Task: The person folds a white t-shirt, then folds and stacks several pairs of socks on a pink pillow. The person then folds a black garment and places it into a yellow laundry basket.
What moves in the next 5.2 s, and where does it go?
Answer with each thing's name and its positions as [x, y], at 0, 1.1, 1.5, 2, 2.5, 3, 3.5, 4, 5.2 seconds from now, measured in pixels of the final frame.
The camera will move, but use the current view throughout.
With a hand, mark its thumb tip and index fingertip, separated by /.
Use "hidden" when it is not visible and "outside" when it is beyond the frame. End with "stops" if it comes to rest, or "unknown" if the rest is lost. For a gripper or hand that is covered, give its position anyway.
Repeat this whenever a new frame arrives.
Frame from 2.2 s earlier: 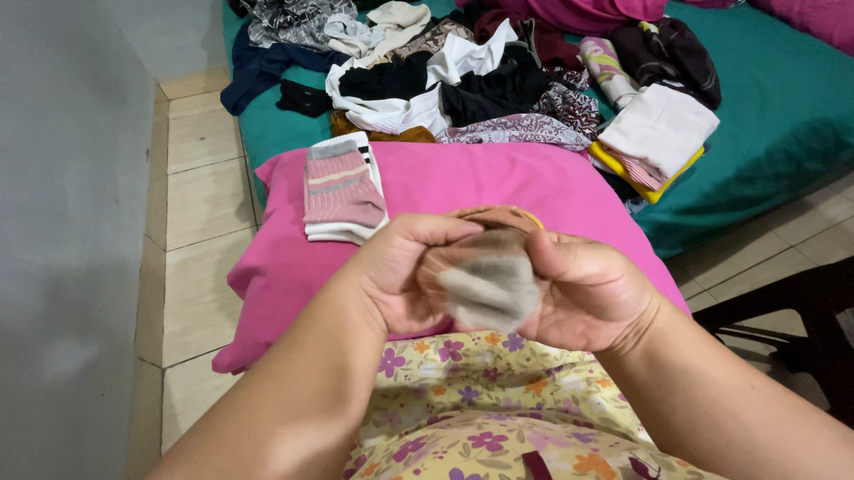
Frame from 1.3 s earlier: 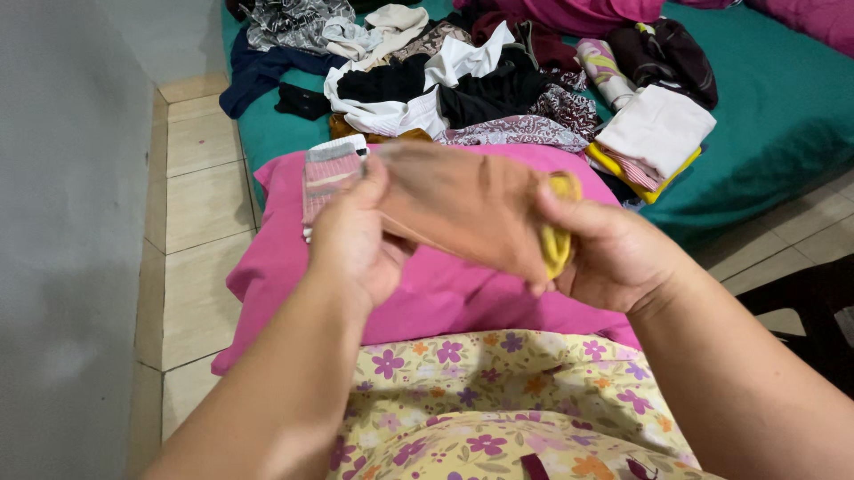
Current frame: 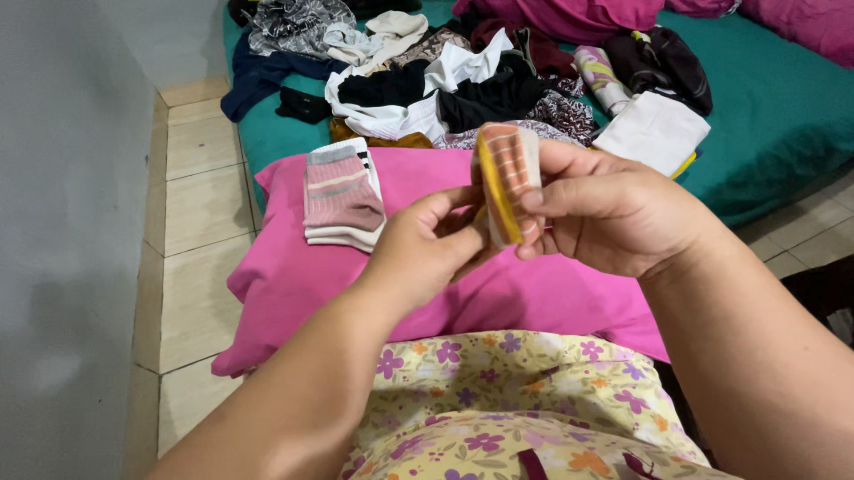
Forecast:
orange striped sock: [507, 184] [513, 282] [496, 261] [484, 255] [502, 237] [511, 215] [539, 196] [523, 159] [481, 182]
left hand: [488, 225]/[493, 199] [521, 226]/[523, 150] [513, 219]/[516, 177] [510, 190]/[485, 192] [502, 171]/[506, 147] [496, 222]/[506, 215] [464, 274]/[463, 270] [423, 181]/[476, 245] [432, 193]/[470, 182]
right hand: [536, 194]/[485, 140] [542, 218]/[547, 231] [559, 209]/[543, 223] [537, 196]/[546, 206] [536, 167]/[529, 128] [567, 96]/[527, 112] [641, 66]/[584, 86] [577, 108]/[487, 123] [510, 64]/[454, 115]

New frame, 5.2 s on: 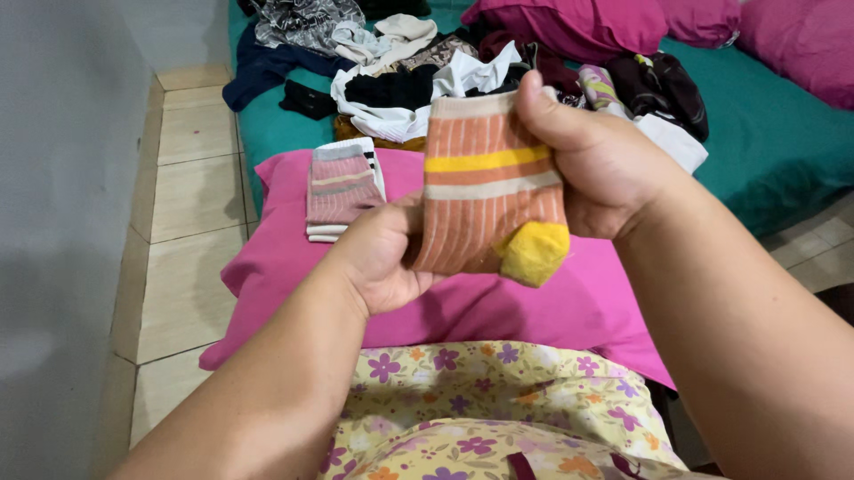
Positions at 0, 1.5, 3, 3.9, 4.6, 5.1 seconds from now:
orange striped sock: [491, 189] [390, 209] [376, 163] [383, 162] [377, 197] [387, 191]
left hand: [441, 196]/[478, 188] [339, 183]/[389, 185] [343, 164]/[374, 152] [352, 170]/[321, 93] [334, 190]/[366, 163] [348, 191]/[357, 144]
right hand: [531, 75]/[469, 121] [457, 226]/[455, 235] [417, 187]/[410, 187] [450, 176]/[429, 182] [421, 231]/[415, 249] [432, 217]/[421, 229]

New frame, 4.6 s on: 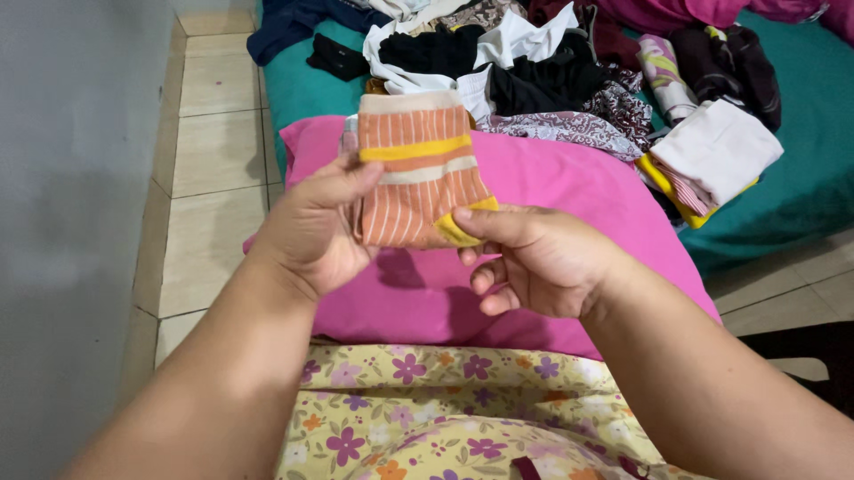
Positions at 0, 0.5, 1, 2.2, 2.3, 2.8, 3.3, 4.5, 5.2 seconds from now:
orange striped sock: [419, 173] [431, 167] [438, 188] [355, 170] [355, 172] [359, 183] [387, 173] stops
left hand: [377, 163]/[411, 135] [389, 164]/[401, 113] [404, 145]/[438, 148] [357, 194]/[361, 156] [357, 197]/[364, 158] [360, 197]/[356, 163] [355, 194]/[337, 200] [489, 300]/[462, 236] [384, 187]/[369, 204]
right hand: [464, 214]/[454, 232] [478, 200]/[463, 212] [467, 145]/[457, 155] [363, 149]/[370, 110] [346, 168]/[347, 124] [358, 195]/[365, 152] [419, 269]/[437, 218] [532, 245]/[541, 207] [602, 247]/[641, 228]

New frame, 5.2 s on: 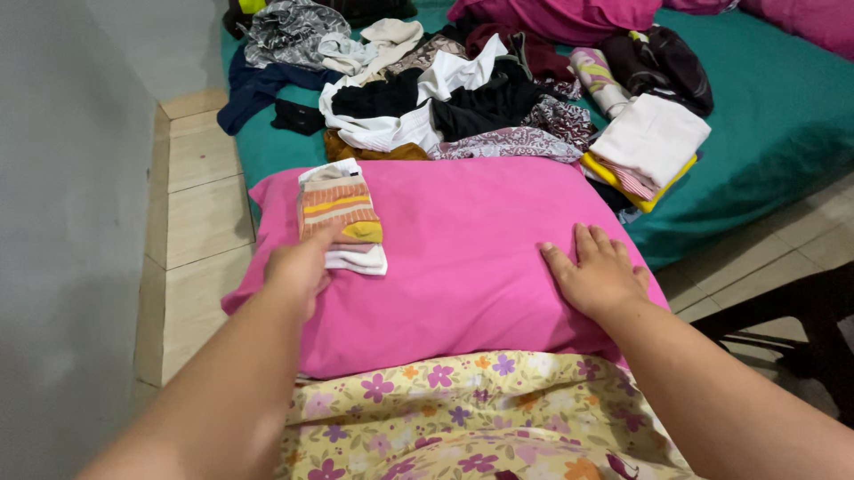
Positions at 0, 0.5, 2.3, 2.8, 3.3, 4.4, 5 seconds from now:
orange striped sock: [340, 213] [348, 213] [347, 256] [317, 258] [290, 141] [558, 103] outside
stack of folded pink and white socks: [350, 251] [357, 240] [343, 264] [307, 265] [281, 156] [541, 137] outside
folded black socks: [298, 117] [298, 117] hidden [299, 184] hidden outside outside
left hand: [333, 227]/[327, 245] [338, 232]/[348, 231] [353, 278]/[345, 272] [315, 276]/[312, 278] [298, 176]/[318, 174] [590, 130]/[602, 121] outside
right hand: [543, 247]/[582, 222] [518, 250]/[542, 227] unknown

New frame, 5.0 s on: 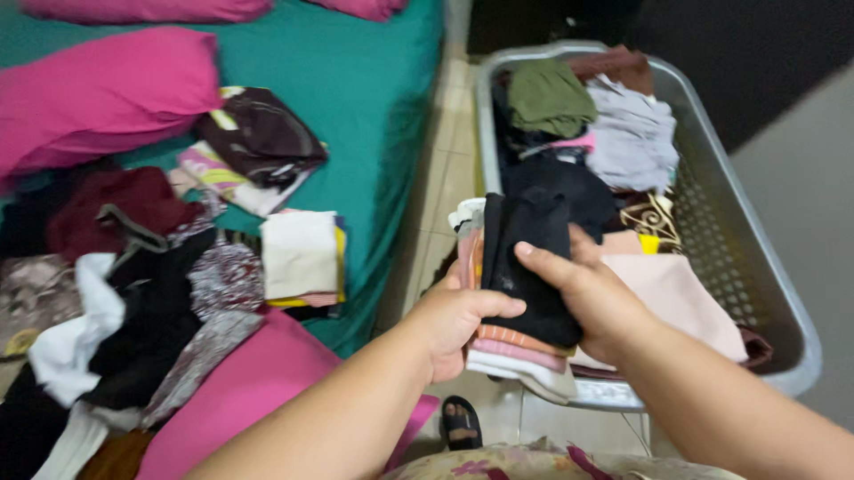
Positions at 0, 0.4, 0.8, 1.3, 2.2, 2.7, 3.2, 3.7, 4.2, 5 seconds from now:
orange striped sock: [507, 333] [625, 258] [679, 219] [658, 231] [620, 221] hidden hidden hidden hidden hidden
stack of folded pink and white socks: [510, 355] [632, 277] [691, 235] [685, 248] [648, 250] hidden hidden hidden hidden hidden
folded black socks: [531, 269] [663, 220] [714, 186] [685, 202] [644, 209] hidden hidden hidden hidden hidden
torn black garment: [27, 420] [27, 420] [27, 420] [27, 420] [27, 420] [27, 420] [27, 420] [27, 420] [27, 420] [162, 409]
left hand: [518, 307]/[517, 259] [607, 256]/[567, 228] [620, 235]/[587, 218] [606, 239]/[581, 229] [345, 319]/[352, 304] [200, 477]/[200, 447] outside outside outside outside
right hand: [531, 249]/[546, 234] [671, 220]/[641, 220] [725, 189]/[709, 186] [697, 208]/[700, 197] [420, 267]/[416, 240] [262, 421]/[263, 405] [255, 426]/[260, 419] [194, 417]/[183, 406] [189, 393]/[198, 375] [130, 374]/[150, 363]

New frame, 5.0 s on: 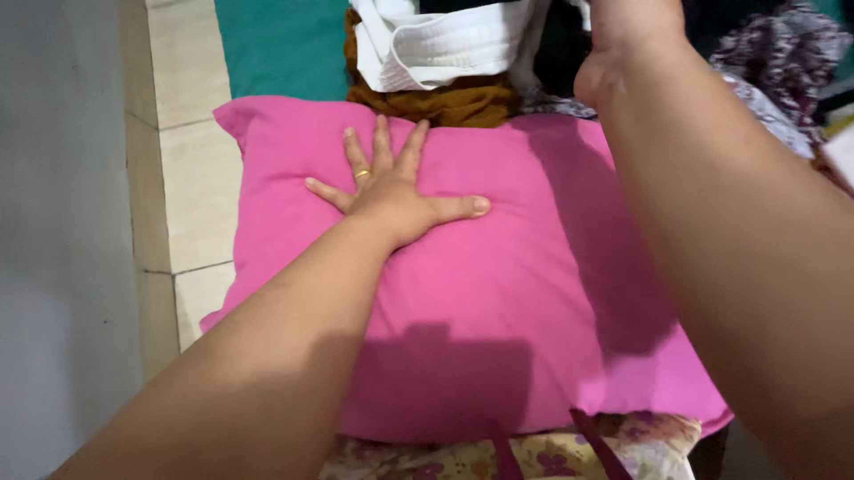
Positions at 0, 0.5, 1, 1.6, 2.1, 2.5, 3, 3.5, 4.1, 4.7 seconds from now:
torn black garment: [560, 47] outside hidden outside [654, 426] outside hidden hidden [614, 342] [585, 303]
left hand: [488, 212]/[418, 125] [489, 121]/[530, 128] unknown
right hand: outside outside/[757, 285] unknown

